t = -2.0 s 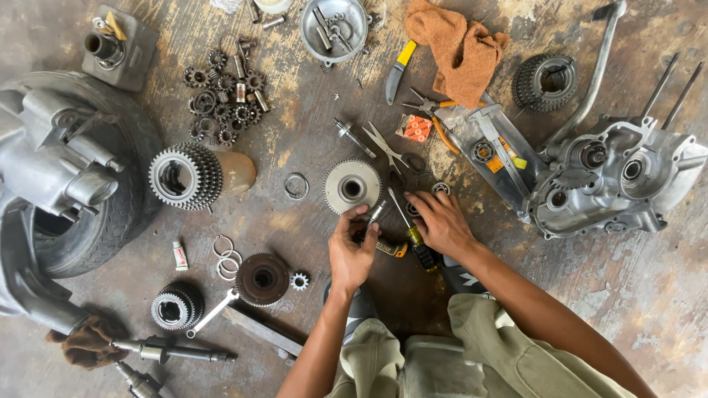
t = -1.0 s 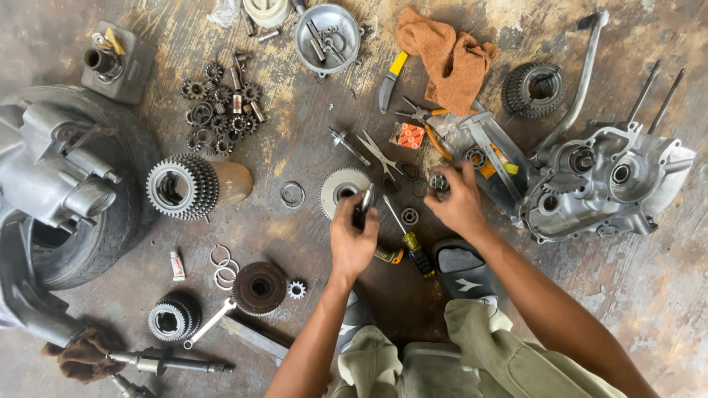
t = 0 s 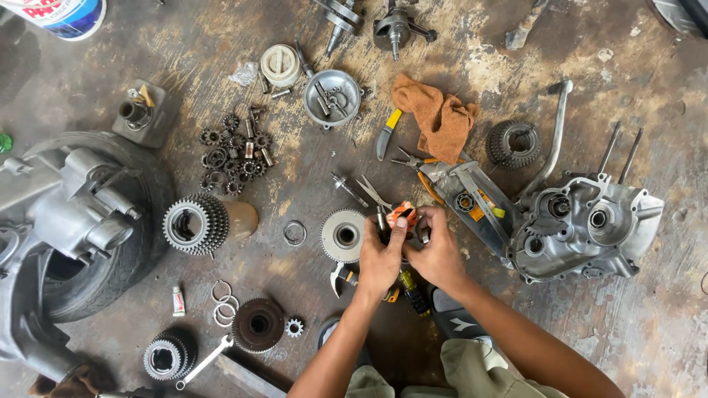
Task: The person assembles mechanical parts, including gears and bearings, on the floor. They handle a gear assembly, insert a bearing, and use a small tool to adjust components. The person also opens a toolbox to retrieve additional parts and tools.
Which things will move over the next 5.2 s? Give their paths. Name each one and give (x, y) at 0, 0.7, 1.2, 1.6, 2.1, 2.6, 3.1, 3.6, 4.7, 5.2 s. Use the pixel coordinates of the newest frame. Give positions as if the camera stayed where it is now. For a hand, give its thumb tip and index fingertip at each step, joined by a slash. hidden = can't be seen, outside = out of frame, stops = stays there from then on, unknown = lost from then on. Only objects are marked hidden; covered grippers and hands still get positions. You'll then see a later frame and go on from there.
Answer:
short steel shaft: (382, 221) (379, 227) (388, 229) (388, 230) (380, 226) (382, 229) (380, 228) (390, 235) (370, 247) (361, 244)
small ball bearing: (424, 233) hidden hidden hidden (430, 251) (424, 250) (422, 245) (411, 239) hidden hidden
small orange bearing box: (402, 217) (397, 225) (402, 230) (401, 233) (400, 235) (402, 234) (400, 238) (407, 246) (393, 257) (384, 255)
left hand: (407, 212)/(395, 220) (396, 231)/(391, 229) (408, 242)/(399, 235) (404, 240)/(396, 238) (384, 230)/(391, 233) (390, 232)/(390, 234) (385, 234)/(389, 236) (394, 243)/(401, 240) (382, 252)/(383, 241) (374, 251)/(374, 235)
right hand: (399, 240)/(419, 213) (424, 249)/(411, 233) (418, 247)/(400, 235) (416, 249)/(406, 235) (412, 254)/(415, 240) (425, 266)/(406, 236) (411, 252)/(411, 237) (411, 244)/(408, 233) (408, 250)/(406, 240) (402, 246)/(398, 242)

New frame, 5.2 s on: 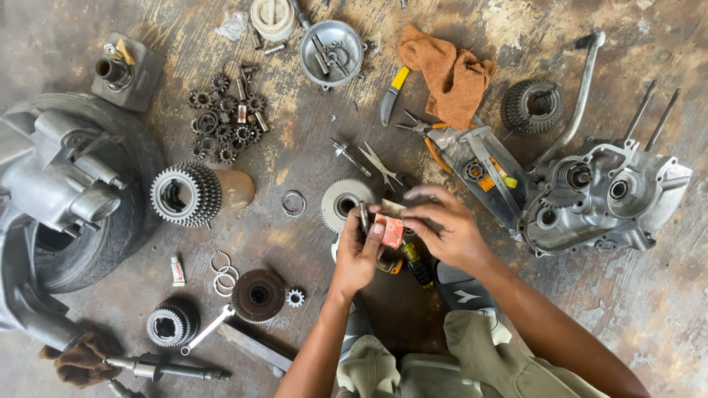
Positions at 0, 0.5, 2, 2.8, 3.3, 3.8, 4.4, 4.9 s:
short steel shaft: (364, 218) (374, 217) (332, 207) (377, 230) (379, 236) (391, 235) (366, 209) outside
small ball bearing: hidden hidden (408, 225) (392, 217) (398, 227) (402, 231) (374, 203) outside
small orange bearing box: (388, 230) (399, 225) hidden (433, 218) stops
left hand: (377, 225)/(378, 208) (395, 228)/(387, 206) (327, 206)/(332, 183) (374, 246)/(376, 210) (384, 246)/(376, 210) (386, 246)/(384, 216) (362, 228)/(355, 180) outside
right hand: (409, 221)/(404, 216) (422, 210)/(425, 198) (415, 236)/(411, 217) (401, 236)/(395, 203) (407, 248)/(402, 214) (412, 246)/(398, 218) (388, 232)/(373, 188) outside/(242, 303)

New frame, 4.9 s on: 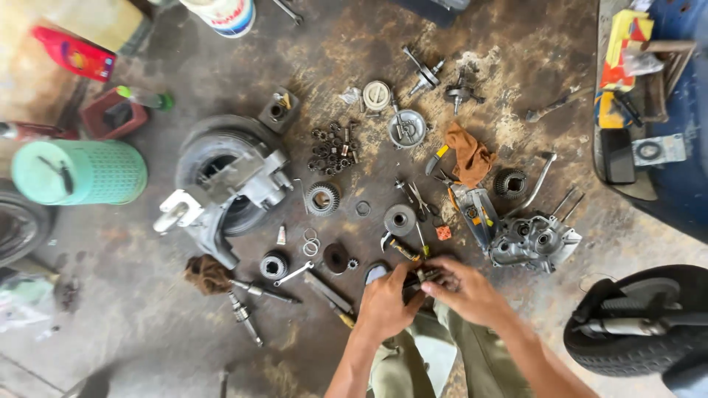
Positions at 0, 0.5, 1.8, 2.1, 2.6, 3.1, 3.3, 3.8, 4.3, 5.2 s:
short steel shaft: (419, 281) outside outside outside outside outside outside outside outside outside
small ball bearing: (421, 276) outside outside outside outside outside outside outside outside outside
round silver and copper clutch disc: hidden outside outside outside outside outside outside (506, 31) (497, 57) (518, 36)
left hand: (419, 295)/(413, 266) outside/(378, 387) unknown
right hand: (425, 286)/(425, 265) outside/(400, 375) outside outside outside outside outside (482, 22)/(528, 27) (476, 45)/(514, 50) (616, 37)/(659, 13)

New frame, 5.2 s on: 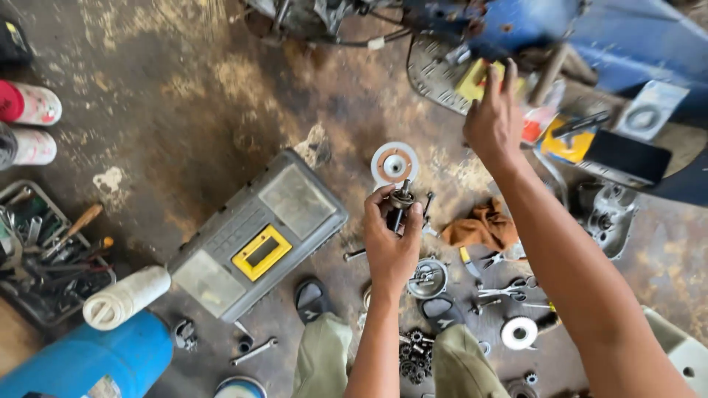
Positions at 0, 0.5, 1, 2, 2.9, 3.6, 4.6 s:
short steel shaft: (400, 206) (424, 207) (428, 207) (441, 207) outside outside outside
small ball bearing: (403, 198) (425, 199) (431, 199) (442, 201) outside outside outside
yellow and red parts box: (487, 80) (504, 70) (504, 97) (504, 178) outside outside outside
left hand: (418, 210)/(398, 189) (444, 211)/(419, 189) (449, 211)/(426, 188) (470, 211)/(433, 188) outside outside outside
right hand: (481, 102)/(493, 60) (495, 87)/(500, 65) (479, 64)/(495, 72) (519, 186)/(530, 170) outside/(652, 386) outside outside

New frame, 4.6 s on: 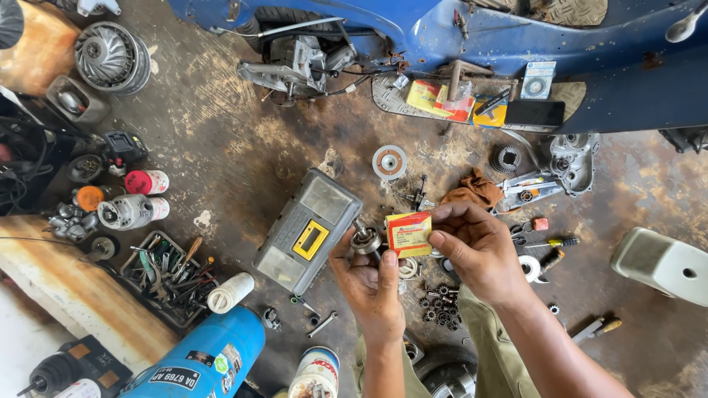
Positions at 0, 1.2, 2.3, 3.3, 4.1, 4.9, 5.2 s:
short steel shaft: (367, 243) (370, 220) (359, 234) (355, 225) (339, 249) hidden hidden
small ball bearing: (365, 240) (367, 215) (358, 224) (356, 225) (339, 248) hidden hidden
yellow and red parts box: (409, 234) (399, 229) (397, 230) (387, 256) (365, 294) hidden hidden
left hand: (390, 259)/(355, 232) (357, 236)/(358, 206) (385, 255)/(346, 219) (357, 228)/(346, 217) (322, 283)/(323, 240) unknown
right hand: (436, 240)/(438, 217) (416, 241)/(414, 220) (413, 240)/(406, 211) (401, 243)/(385, 238) (370, 311)/(362, 297) unknown

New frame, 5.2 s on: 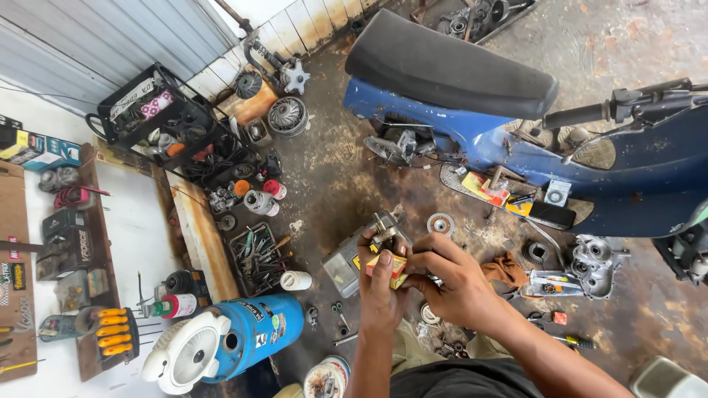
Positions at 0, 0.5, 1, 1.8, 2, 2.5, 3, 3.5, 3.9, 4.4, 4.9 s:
short steel shaft: (383, 231) (372, 231) (374, 231) (370, 237) (365, 237) (378, 234) (379, 238) (386, 241) (387, 239) (373, 235) (340, 243)
small ball bearing: (384, 233) (373, 232) (376, 232) (372, 239) (367, 239) (379, 237) (383, 243) (389, 245) (390, 244) (376, 238) (346, 245)
yellow and red parts box: (387, 266) (377, 269) (373, 269) (367, 276) (365, 272) (374, 266) (380, 267) (383, 269) (384, 266) (379, 265) (360, 276)
plastic-wrapped ball bearing: hidden hidden hidden hidden hidden hidden hidden hidden hidden (394, 277) (392, 300)
left hand: (387, 257)/(375, 233) (362, 256)/(361, 231) (360, 258)/(368, 234) (364, 261)/(359, 235) (356, 261)/(353, 234) (365, 247)/(369, 228) (372, 248)/(372, 237) (375, 251)/(375, 246) (377, 247)/(379, 243) (369, 252)/(365, 235) (355, 273)/(340, 248)
right hand: (412, 280)/(408, 269) (401, 274)/(399, 276) (402, 292)/(409, 285) (389, 293)/(388, 293) (383, 295)/(381, 289) (380, 282)/(380, 280) (387, 281)/(388, 274) (399, 278)/(395, 273) (395, 271)/(398, 271) (402, 279)/(406, 279) (407, 308)/(400, 305)

